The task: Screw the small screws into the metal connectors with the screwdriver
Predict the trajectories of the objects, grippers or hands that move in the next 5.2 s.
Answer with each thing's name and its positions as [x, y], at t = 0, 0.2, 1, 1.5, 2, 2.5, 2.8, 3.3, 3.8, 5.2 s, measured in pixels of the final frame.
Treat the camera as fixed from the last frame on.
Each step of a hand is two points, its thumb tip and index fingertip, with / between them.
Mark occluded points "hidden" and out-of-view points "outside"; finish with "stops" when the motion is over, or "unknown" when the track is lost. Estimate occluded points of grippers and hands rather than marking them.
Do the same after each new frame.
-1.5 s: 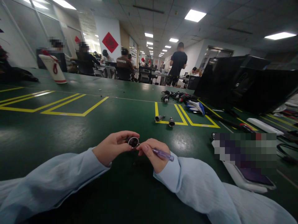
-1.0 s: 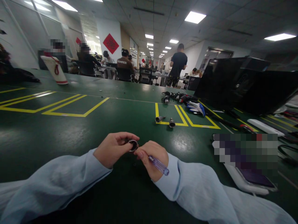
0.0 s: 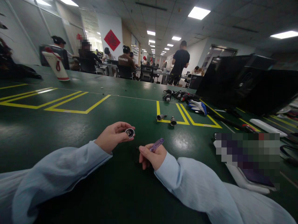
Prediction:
round metal connector: [130, 133] [132, 132] [138, 141] [137, 142] [134, 140] [131, 131] [132, 130] [132, 131] [133, 133] [135, 138]
purple-handled screwdriver: [155, 146] [155, 147] [159, 156] [157, 160] [168, 151] [156, 139] [156, 136] [158, 133] [158, 136] [150, 161]
left hand: [133, 135]/[131, 128] [134, 136]/[133, 128] [140, 142]/[140, 133] [139, 141]/[140, 137] [136, 138]/[138, 133] [134, 131]/[133, 126] [134, 132]/[134, 125] [135, 132]/[135, 125] [135, 134]/[135, 127] [138, 138]/[139, 131]
right hand: [138, 145]/[140, 161] [139, 146]/[139, 161] [143, 146]/[137, 153] [140, 150]/[136, 156] [151, 140]/[145, 152] [142, 134]/[141, 146] [141, 137]/[143, 149] [143, 135]/[144, 147] [142, 135]/[141, 148] [136, 146]/[136, 150]

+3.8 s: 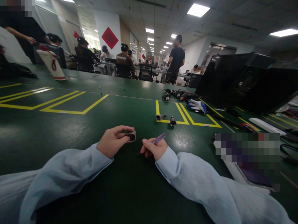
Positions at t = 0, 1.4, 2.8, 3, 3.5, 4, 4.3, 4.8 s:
round metal connector: [132, 136] [134, 141] [131, 133] [130, 130] [130, 132] [128, 139] [130, 140] [130, 138]
purple-handled screwdriver: [158, 139] [150, 167] [149, 169] [149, 167] [156, 146] [157, 144] [155, 146] [156, 140]
left hand: [135, 138]/[134, 130] [137, 142]/[138, 135] [133, 134]/[134, 128] [133, 135]/[134, 125] [131, 135]/[133, 128] [136, 140]/[132, 139] [137, 140]/[133, 141] [135, 138]/[134, 141]
right hand: [142, 138]/[141, 152] [136, 152]/[135, 155] [133, 157]/[132, 157] [133, 156]/[133, 157] [141, 138]/[136, 143] [142, 141]/[142, 141] [140, 143]/[139, 144] [140, 139]/[141, 139]

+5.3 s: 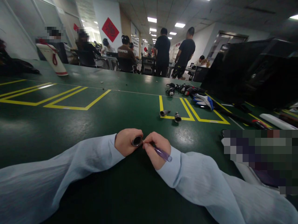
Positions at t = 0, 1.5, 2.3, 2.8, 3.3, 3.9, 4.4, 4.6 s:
round metal connector: [137, 141] [136, 141] [137, 143] [136, 142] [136, 141] [137, 143] [124, 127] [124, 126]
purple-handled screwdriver: [160, 152] [165, 139] [164, 147] [165, 140] [166, 138] [168, 139] [167, 140] [169, 139]
left hand: [141, 142]/[141, 143] [142, 140]/[139, 144] [142, 143]/[140, 145] [141, 141]/[140, 144] [142, 140]/[139, 142] [146, 151]/[139, 143] [147, 159]/[141, 145] [146, 158]/[141, 144]
right hand: [147, 144]/[145, 147] [148, 141]/[150, 142] [147, 144]/[146, 148] [148, 141]/[147, 142] [150, 141]/[151, 141] [152, 141]/[152, 141] [152, 143]/[152, 143] [154, 141]/[153, 142]

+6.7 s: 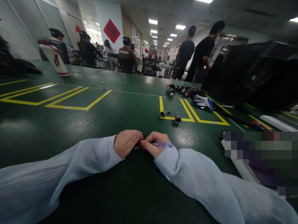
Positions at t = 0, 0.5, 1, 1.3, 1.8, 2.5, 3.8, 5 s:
round metal connector: [137, 146] [139, 146] [131, 130] [120, 117] [126, 124] [128, 125] [131, 125] [140, 131]
purple-handled screwdriver: [161, 145] [161, 143] [170, 136] [178, 130] [148, 170] [154, 130] [163, 126] [160, 143]
left hand: [141, 132]/[141, 143] [143, 137]/[142, 146] [135, 123]/[130, 130] [123, 111]/[119, 118] [130, 118]/[126, 124] [132, 119]/[128, 125] [136, 130]/[134, 125] [142, 135]/[145, 125]
right hand: [141, 143]/[145, 146] [140, 142]/[146, 145] [152, 132]/[156, 138] [164, 122]/[168, 129] [130, 176]/[134, 159] [143, 128]/[138, 131] [150, 132]/[154, 136] [146, 137]/[142, 138]

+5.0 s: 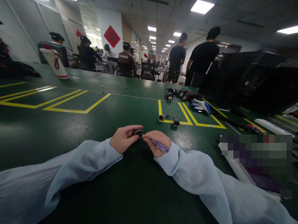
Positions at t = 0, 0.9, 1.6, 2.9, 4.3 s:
purple-handled screwdriver: [159, 145] [154, 149] [165, 124] [165, 133] [159, 140]
right hand: [145, 139]/[141, 140] [143, 142]/[138, 141] [157, 124]/[157, 133] [151, 131]/[149, 135] [146, 138]/[143, 142]

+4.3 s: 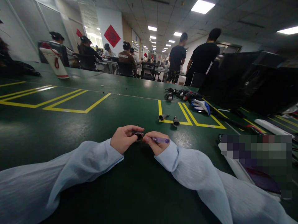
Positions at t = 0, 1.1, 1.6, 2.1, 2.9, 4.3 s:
round metal connector: [139, 136] [139, 132] [141, 134] [140, 136] [131, 122] [114, 109]
purple-handled screwdriver: [159, 140] [169, 127] [161, 140] [159, 145] [173, 122] [171, 127]
left hand: [142, 136]/[143, 130] [141, 134]/[139, 126] [142, 136]/[141, 128] [142, 135]/[143, 129] [134, 122]/[134, 117] [118, 110]/[116, 106]
right hand: [147, 138]/[144, 142] [156, 125]/[155, 132] [148, 136]/[144, 137] [146, 139]/[143, 141] [167, 118]/[165, 117] [162, 122]/[161, 124]

